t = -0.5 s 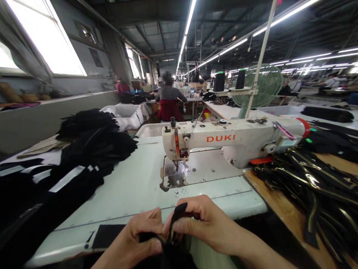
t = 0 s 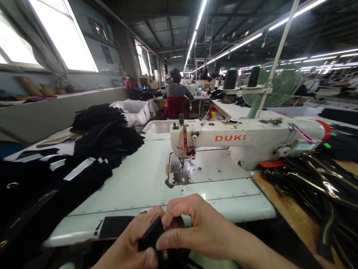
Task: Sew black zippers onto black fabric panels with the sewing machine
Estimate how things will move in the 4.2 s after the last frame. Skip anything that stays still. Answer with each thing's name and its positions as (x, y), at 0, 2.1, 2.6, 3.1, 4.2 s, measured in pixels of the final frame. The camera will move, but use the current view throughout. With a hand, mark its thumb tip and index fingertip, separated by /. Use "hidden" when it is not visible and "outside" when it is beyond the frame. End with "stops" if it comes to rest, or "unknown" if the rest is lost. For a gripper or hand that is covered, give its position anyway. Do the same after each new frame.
black fabric piece with sewn-in gold zipper: (162, 253) (179, 229) (181, 234) (180, 237) (170, 246)
right hand: (148, 258)/(165, 248) (181, 226)/(185, 220) (189, 234)/(182, 235) (179, 237)/(173, 217) (155, 230)/(170, 231)

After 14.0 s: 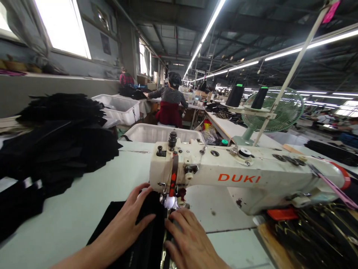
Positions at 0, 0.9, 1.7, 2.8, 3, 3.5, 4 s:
black fabric panel with white label: (131, 235) (126, 230) (128, 219) (126, 222) (125, 236) (120, 250) (115, 254)
black zipper with gold teeth: (165, 247) (165, 243) (166, 231) (166, 234) (167, 253) outside (177, 252)
left hand: (149, 213)/(154, 196) (152, 237)/(164, 213) (151, 229)/(164, 209) (153, 226)/(166, 204) (152, 264)/(166, 227) (115, 265)/(124, 267) outside/(142, 266)
right hand: (164, 245)/(162, 223) (162, 239)/(162, 221) (163, 228)/(161, 213) (173, 224)/(163, 209) (183, 244)/(166, 224) outside outside

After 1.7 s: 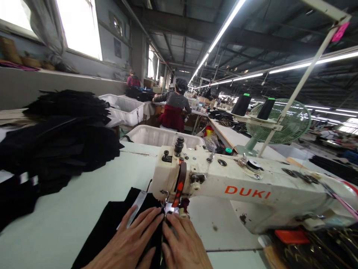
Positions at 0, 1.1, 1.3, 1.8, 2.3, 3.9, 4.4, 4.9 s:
black fabric panel with white label: (124, 228) (122, 231) (119, 247) (114, 265) outside hidden (126, 225) (125, 231)
black zipper with gold teeth: (163, 245) (164, 248) outside outside outside (163, 252) (163, 239) (163, 250)
left hand: (147, 241)/(164, 219) (149, 237)/(166, 214) outside/(164, 241) outside outside unknown
right hand: (161, 241)/(160, 223) (171, 237)/(161, 219) (182, 263)/(165, 237) outside outside (175, 239)/(157, 225) (175, 222)/(171, 219) (174, 216)/(173, 219)

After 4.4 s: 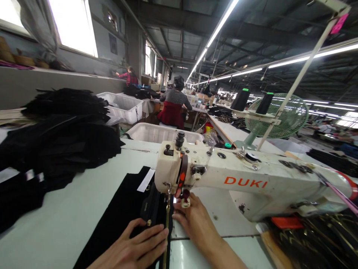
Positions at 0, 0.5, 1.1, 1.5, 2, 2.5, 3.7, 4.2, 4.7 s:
black fabric panel with white label: (131, 215) (131, 221) (127, 219) (133, 199) (136, 192) (138, 184) hidden (209, 228) (206, 239)
black zipper with gold teeth: (167, 228) (167, 238) (167, 242) (167, 224) (168, 211) (167, 204) hidden (172, 235) (167, 234)
plain black fabric panel: hidden hidden hidden hidden hidden hidden (57, 139) (28, 155) (123, 238)
left hand: outside/(176, 243) outside/(172, 244) outside/(172, 250) outside/(171, 227) (151, 261)/(172, 220) (155, 246)/(170, 207) (83, 158)/(82, 150) (58, 152)/(45, 163) outside/(154, 266)
right hand: (177, 213)/(174, 210) (176, 208)/(175, 210) (179, 228)/(170, 217) (177, 215)/(168, 201) (177, 225)/(165, 218) (177, 221)/(168, 204) unknown

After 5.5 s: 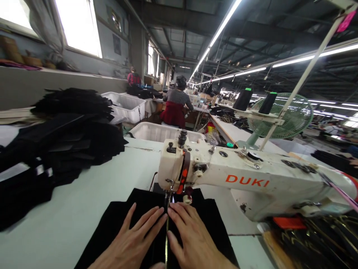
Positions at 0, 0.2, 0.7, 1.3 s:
black fabric panel with white label: (204, 230) (204, 228) (204, 224) (203, 223)
black zipper with gold teeth: (167, 233) (168, 230) (169, 226) (169, 224)
plain black fabric panel: (126, 228) (129, 225) (132, 220) (132, 217)
left hand: (159, 259)/(170, 216) (156, 258)/(170, 219) (155, 249)/(170, 214) (157, 249)/(172, 216)
right hand: (168, 231)/(167, 210) (170, 231)/(168, 217) (172, 227)/(169, 213) (170, 227)/(169, 213)

